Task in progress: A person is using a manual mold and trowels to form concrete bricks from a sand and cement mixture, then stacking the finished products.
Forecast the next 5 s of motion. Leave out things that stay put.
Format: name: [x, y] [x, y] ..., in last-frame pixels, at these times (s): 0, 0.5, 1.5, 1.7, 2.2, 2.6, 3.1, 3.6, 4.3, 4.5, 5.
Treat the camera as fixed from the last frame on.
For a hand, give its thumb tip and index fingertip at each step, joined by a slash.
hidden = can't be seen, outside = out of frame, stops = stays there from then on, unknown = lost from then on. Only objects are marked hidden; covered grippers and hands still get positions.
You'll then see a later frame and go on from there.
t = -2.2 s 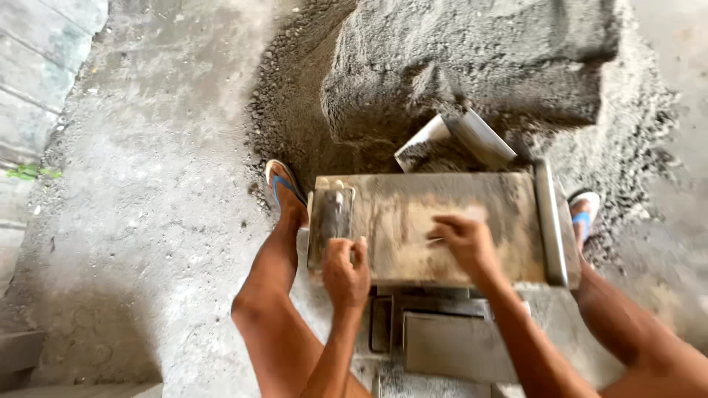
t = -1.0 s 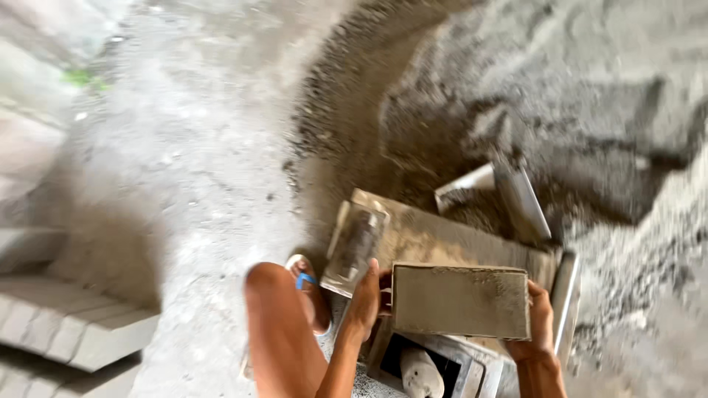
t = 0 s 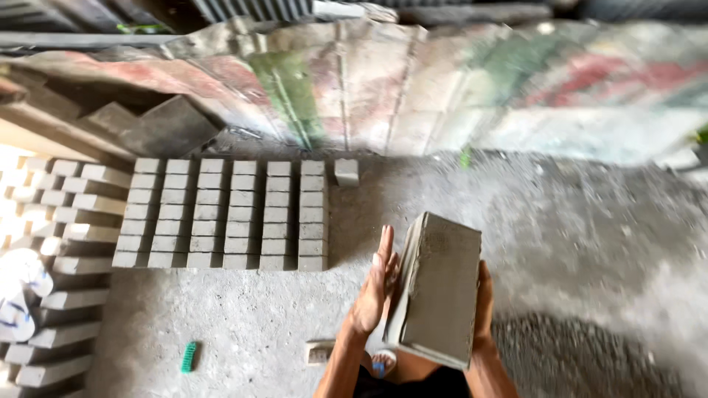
fresh concrete brick: [439, 287] [346, 108] [348, 191] [347, 188] [349, 190] [352, 193] stops
black rectangular base plate: [398, 283] [337, 165] [354, 219] [352, 213] [354, 213] [358, 215] [360, 219] [361, 225] [288, 163] [268, 189] outside
left hand: [377, 259]/[390, 232] [301, 125]/[319, 107] [335, 192]/[338, 193] [334, 186]/[336, 186] [334, 185]/[337, 187] [333, 186]/[336, 191] [335, 208]/[336, 204] [341, 221]/[344, 221] [247, 215]/[250, 213] [253, 255]/[240, 253] outside
right hand: [494, 253]/[452, 251] [394, 148]/[405, 122] [362, 195]/[359, 192] [362, 194]/[359, 191] [365, 195]/[363, 194] [368, 200]/[365, 200] [363, 209]/[360, 210] [366, 210]/[364, 213] [285, 125]/[283, 122] [255, 148]/[250, 146] outside

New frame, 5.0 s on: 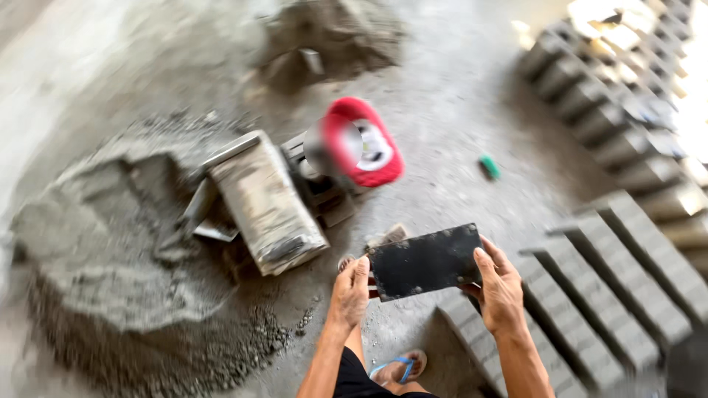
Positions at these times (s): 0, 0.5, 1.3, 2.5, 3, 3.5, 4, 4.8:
black rectangular base plate: [427, 262] [217, 170] [205, 158] [250, 197] stops
metal brick mold with handles: [310, 166] [310, 166] [310, 166] [310, 166] [310, 166] [324, 179] [325, 164] [258, 193]
left hand: [365, 258]/[366, 276] [177, 199]/[200, 207] [204, 183]/[219, 193] [250, 212]/[255, 223] [246, 166]/[236, 180] [326, 215]/[328, 221] [317, 212]/[326, 214] [254, 244]/[264, 239]
right hand: [477, 250]/[477, 236] [238, 131]/[238, 126] [189, 130]/[191, 136] [239, 185]/[237, 180] [243, 161]/[235, 171] [298, 147]/[298, 149] [277, 135]/[287, 134] [218, 159]/[228, 162]

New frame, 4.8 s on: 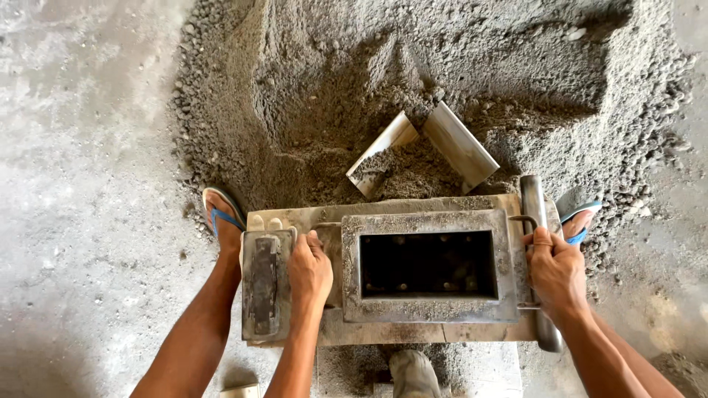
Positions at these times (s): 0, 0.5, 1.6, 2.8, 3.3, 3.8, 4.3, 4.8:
metal hand scraper: [383, 153] [394, 147] [346, 148] [363, 144] [394, 130] [414, 222] [331, 229] [315, 216]
metal hand scraper: [460, 145] [458, 150] [459, 141] [515, 140] [466, 194] [441, 290] [414, 177] [402, 194]
left hand: [311, 233]/[319, 250] [380, 149]/[364, 157] [341, 160]/[337, 164] [365, 177]/[360, 168] [378, 173]/[372, 167] [376, 242]/[394, 214] [339, 266]/[329, 263] [332, 246]/[324, 242]
right hand: [539, 232]/[521, 249] [472, 148]/[478, 137] [464, 155]/[466, 155] [507, 168]/[491, 187] [502, 237]/[500, 229] [496, 274]/[477, 266] [418, 165]/[415, 160] [403, 182]/[404, 179]

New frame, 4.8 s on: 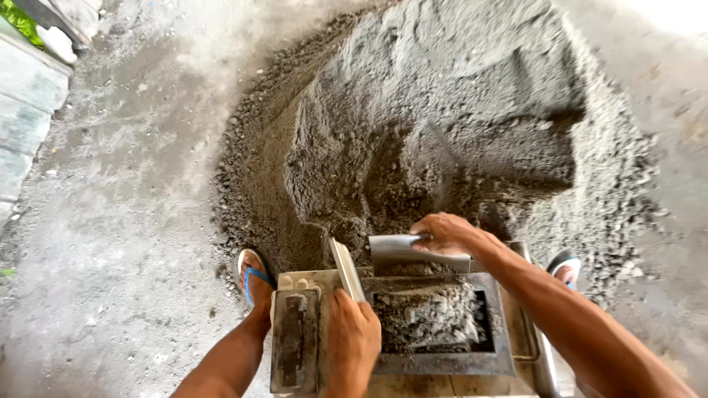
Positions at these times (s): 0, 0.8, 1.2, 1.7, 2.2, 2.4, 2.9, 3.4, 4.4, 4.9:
metal hand scraper: [346, 272] [405, 289] [446, 311] [370, 198] [355, 195] [351, 222] [380, 268] [395, 278] [391, 284] [447, 311]
metal hand scraper: [416, 253] [483, 291] [443, 342] [422, 243] [434, 244] [424, 254] [422, 295] [505, 282] [476, 267] [436, 344]
left hand: [361, 297]/[353, 294] [401, 334]/[394, 303] [410, 319]/[437, 297] [364, 219]/[362, 210] [349, 219]/[347, 208] [345, 245]/[338, 232] [383, 314]/[373, 292] [398, 319]/[393, 294] [405, 346]/[390, 310] [408, 319]/[431, 298]
right hand: [416, 244]/[417, 241] [509, 332]/[500, 302] [483, 346]/[471, 344] [439, 237]/[437, 235] [431, 235]/[436, 239] [425, 245]/[428, 250] [455, 292]/[436, 292] [516, 333]/[509, 320] [499, 323]/[479, 296] [498, 358]/[478, 362]

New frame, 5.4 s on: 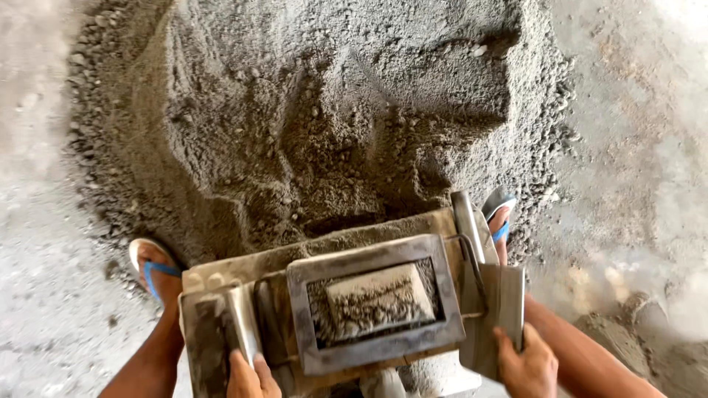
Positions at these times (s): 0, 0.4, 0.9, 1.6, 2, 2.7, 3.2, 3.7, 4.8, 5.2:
metal brick mold with handles: [374, 303] [374, 303] [379, 300] [380, 277] stops
metal hand scraper: [243, 326] [304, 161] [316, 172] stops
metal hand scraper: [493, 317] [379, 136] [389, 150] stops
wooden press block with handle: hidden hidden hidden outside outside outside [409, 295] [409, 294] [379, 289] [385, 293]
metal tamping bar: [472, 243] [472, 243] [472, 243] [472, 243] [472, 243] [472, 243] [477, 254] [553, 263] [423, 349] [431, 358]
left hand: [254, 346]/[244, 347] [294, 176]/[286, 171] [271, 275]/[278, 290] outside outside outside [454, 313]/[412, 262] [435, 298]/[410, 267] [348, 324]/[334, 255] [349, 329]/[333, 258]
right hand: [502, 321]/[510, 331] [393, 151]/[388, 118] [469, 249]/[463, 247] outside outside [479, 240]/[481, 224] [471, 240]/[479, 239] [547, 225]/[529, 234] [426, 316]/[434, 307] [409, 311]/[418, 331]

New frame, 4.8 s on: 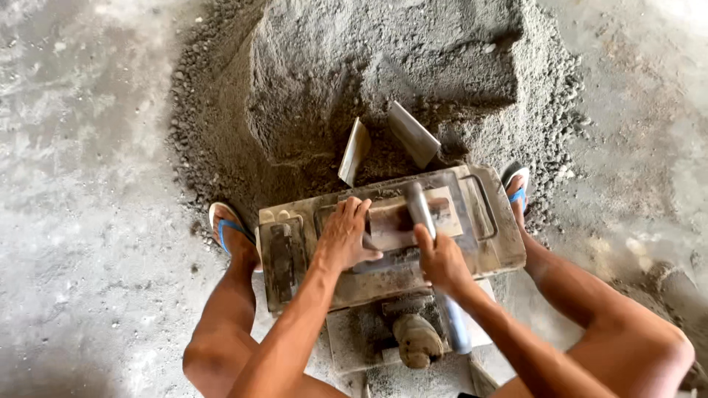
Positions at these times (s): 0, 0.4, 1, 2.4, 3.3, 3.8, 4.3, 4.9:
wooden press block with handle: [403, 220] [407, 224] [411, 234] [405, 226] [160, 395] outside hidden hidden
metal tamping bar: [437, 265] [444, 278] [469, 281] [469, 217] hidden hidden [470, 207] [470, 207]
left hand: [379, 265]/[368, 212] [380, 269]/[368, 213] [379, 270]/[370, 216] [418, 250]/[407, 220] [206, 385]/[175, 367] [221, 390]/[198, 391] [393, 275]/[363, 249] [639, 226]/[619, 188]
right hand: [438, 238]/[445, 235] [426, 240]/[433, 259] [442, 231]/[441, 260] [475, 224]/[462, 210] [198, 365]/[172, 357] outside [406, 214]/[406, 188] outside

